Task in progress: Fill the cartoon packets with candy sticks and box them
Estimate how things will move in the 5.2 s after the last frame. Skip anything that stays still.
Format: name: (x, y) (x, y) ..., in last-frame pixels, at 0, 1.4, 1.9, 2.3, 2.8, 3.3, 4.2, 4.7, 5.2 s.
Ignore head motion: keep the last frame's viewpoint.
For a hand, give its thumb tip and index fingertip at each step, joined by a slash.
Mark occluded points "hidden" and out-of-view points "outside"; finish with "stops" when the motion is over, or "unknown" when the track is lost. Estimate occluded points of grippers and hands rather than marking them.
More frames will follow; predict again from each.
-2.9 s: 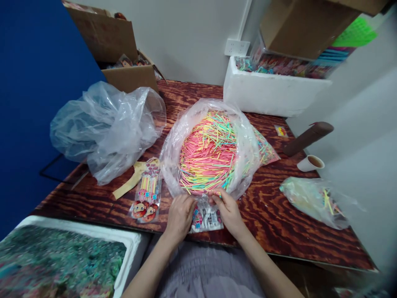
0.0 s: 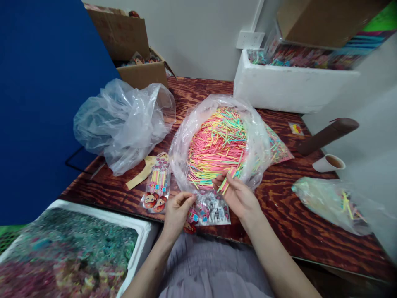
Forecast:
clear cartoon girl packet: (197, 212) (195, 212) (191, 212) (189, 212) (160, 189) (161, 186) (161, 183) (158, 186) (158, 186)
bunch of pink and yellow candy sticks: (226, 181) (205, 184) (193, 192) (190, 202) (163, 185) (161, 179) stops
bunch of blue and mixed candy sticks: hidden hidden hidden hidden hidden hidden (232, 147) (220, 162) (238, 158)
left hand: (196, 197)/(195, 200) (196, 197)/(200, 199) (192, 197)/(194, 193) (187, 197)/(189, 195) (158, 181)/(160, 181) (154, 175)/(154, 173) (152, 174)/(149, 168) (181, 176)/(178, 166) (191, 181)/(189, 170)
right hand: (227, 173)/(226, 176) (202, 178)/(199, 182) (198, 194)/(193, 191) (199, 197)/(192, 193) (217, 188)/(211, 188) (222, 182)/(221, 180) (226, 150)/(226, 154) (224, 167)/(222, 170) (233, 161)/(230, 164)

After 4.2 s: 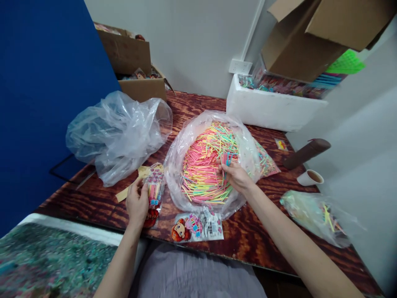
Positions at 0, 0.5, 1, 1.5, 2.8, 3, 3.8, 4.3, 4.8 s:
bunch of blue and mixed candy sticks: (226, 161) (214, 175) (231, 172) hidden (217, 223) (217, 222) (225, 204) (221, 203) (229, 201)
left hand: (145, 185)/(142, 179) (176, 188)/(173, 178) (186, 194)/(185, 183) (209, 215)/(216, 198) (189, 214)/(191, 215) (187, 213)/(191, 210) (191, 204)/(195, 204) (191, 205)/(195, 204) (197, 210)/(201, 210)
right hand: (220, 164)/(220, 167) (217, 179)/(216, 183) (226, 174)/(223, 177) (206, 214)/(198, 208) (212, 220)/(208, 221) (212, 220)/(206, 220) (217, 200)/(210, 200) (214, 199)/(208, 201) (221, 195)/(217, 195)

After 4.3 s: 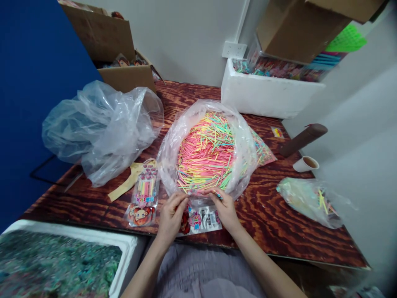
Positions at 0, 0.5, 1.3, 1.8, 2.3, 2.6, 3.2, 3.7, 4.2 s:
clear cartoon girl packet: (193, 215) (195, 214) (193, 217) (192, 219) (191, 214) (191, 213) (147, 193) (147, 187) (148, 189)
bunch of blue and mixed candy sticks: (218, 195) (226, 193) (215, 173) (211, 181) (196, 199) (196, 206) (149, 186) (149, 181) (151, 185)
left hand: (187, 200)/(191, 198) (193, 204)/(198, 204) (193, 205)/(198, 206) (197, 206)/(201, 205) (195, 202)/(198, 200) (193, 202)/(195, 198) (147, 183)/(145, 182) (152, 184)/(146, 176) (157, 187)/(156, 180)
right hand: (210, 192)/(204, 195) (218, 188)/(213, 188) (214, 175)/(214, 177) (210, 172)/(208, 174) (202, 191)/(197, 193) (197, 196)/(194, 192) (211, 184)/(206, 185) (214, 171)/(212, 172) (207, 180)/(205, 179)

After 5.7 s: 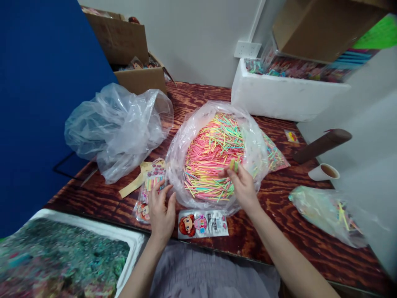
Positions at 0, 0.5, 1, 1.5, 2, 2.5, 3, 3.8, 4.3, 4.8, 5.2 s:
clear cartoon girl packet: (202, 224) (202, 224) (209, 224) (210, 222) (209, 221) (205, 216) (200, 216) (194, 217) (196, 218) (193, 218) (183, 224)
bunch of yellow and green candy sticks: (234, 166) (228, 187) (221, 208) (224, 206) (225, 206) (226, 207) (227, 201) (221, 174) (213, 179) (198, 198) (185, 210)
left hand: (173, 194)/(174, 187) (220, 225)/(227, 204) (208, 220)/(208, 208) (211, 215)/(207, 212) (207, 211)/(205, 214) (200, 203)/(202, 202) (192, 197)/(196, 195) (190, 201)/(192, 203) (196, 202)/(200, 202) (192, 201)/(195, 196) (183, 202)/(184, 201)
right hand: (225, 172)/(223, 175) (211, 216)/(205, 205) (216, 208)/(210, 210) (219, 206)/(213, 208) (221, 206)/(214, 208) (221, 207)/(215, 208) (222, 202)/(216, 202) (225, 179)/(218, 175) (213, 173)/(208, 177) (204, 191)/(200, 187) (188, 209)/(183, 199)

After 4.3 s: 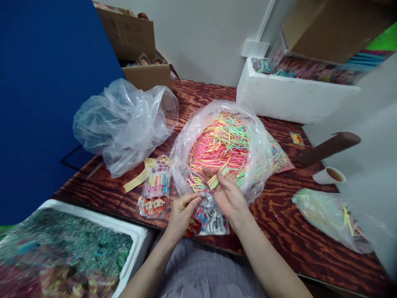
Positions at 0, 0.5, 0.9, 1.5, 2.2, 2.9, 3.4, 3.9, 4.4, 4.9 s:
clear cartoon girl packet: (198, 215) (196, 215) (186, 220) (160, 194) (157, 184) (151, 193) stops
clear cartoon girl packet: hidden hidden hidden (206, 222) (206, 222) (206, 222) (207, 222) (206, 220) (201, 212) (197, 211)
bunch of yellow and green candy sticks: (218, 177) (202, 195) (188, 206) (160, 188) (157, 180) (153, 185) stops
bunch of pink candy sticks: hidden hidden hidden hidden (221, 158) (222, 192) (219, 205) (228, 182) (229, 172) (219, 187)
left hand: (200, 199)/(203, 199) (195, 198)/(198, 193) (187, 198)/(188, 197) (158, 179)/(159, 182) (164, 180)/(163, 172) (211, 191)/(216, 180) (200, 213)/(201, 202) (200, 206)/(200, 202) (198, 198)/(203, 194) (196, 189)/(194, 196)
right hand: (219, 170)/(213, 174) (209, 188)/(205, 184) (192, 205)/(188, 195) (218, 177)/(213, 176) (227, 166)/(225, 169) (216, 194)/(214, 197) (217, 206)/(212, 208) (224, 183)/(219, 181) (226, 174)/(222, 175) (216, 187)/(211, 190)

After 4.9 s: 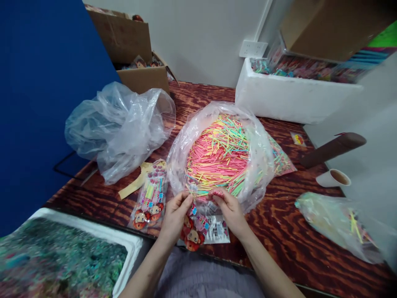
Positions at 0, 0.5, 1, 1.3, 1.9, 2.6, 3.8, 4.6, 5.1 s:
clear cartoon girl packet: (194, 220) (192, 220) (192, 220) (192, 222) (192, 223) (177, 226) (153, 188) (144, 197) (144, 197)
bunch of pink candy sticks: (218, 194) (218, 205) (219, 201) (221, 182) (203, 194) (177, 215) (150, 182) (144, 188) (144, 188)
bunch of pink candy sticks: hidden hidden hidden hidden hidden hidden hidden (211, 179) (227, 209)
left hand: (193, 197)/(191, 204) (189, 201)/(187, 210) (191, 204)/(195, 206) (194, 206)/(200, 207) (193, 207)/(198, 205) (176, 207)/(180, 204) (162, 191)/(158, 178) (176, 194)/(176, 180) (203, 221)/(204, 211)
right hand: (214, 194)/(209, 198) (214, 204)/(207, 205) (215, 200)/(211, 199) (223, 176)/(221, 177) (202, 192)/(200, 184) (195, 208)/(186, 204) (205, 171)/(204, 172) (206, 184)/(210, 190) (218, 214)/(215, 217)

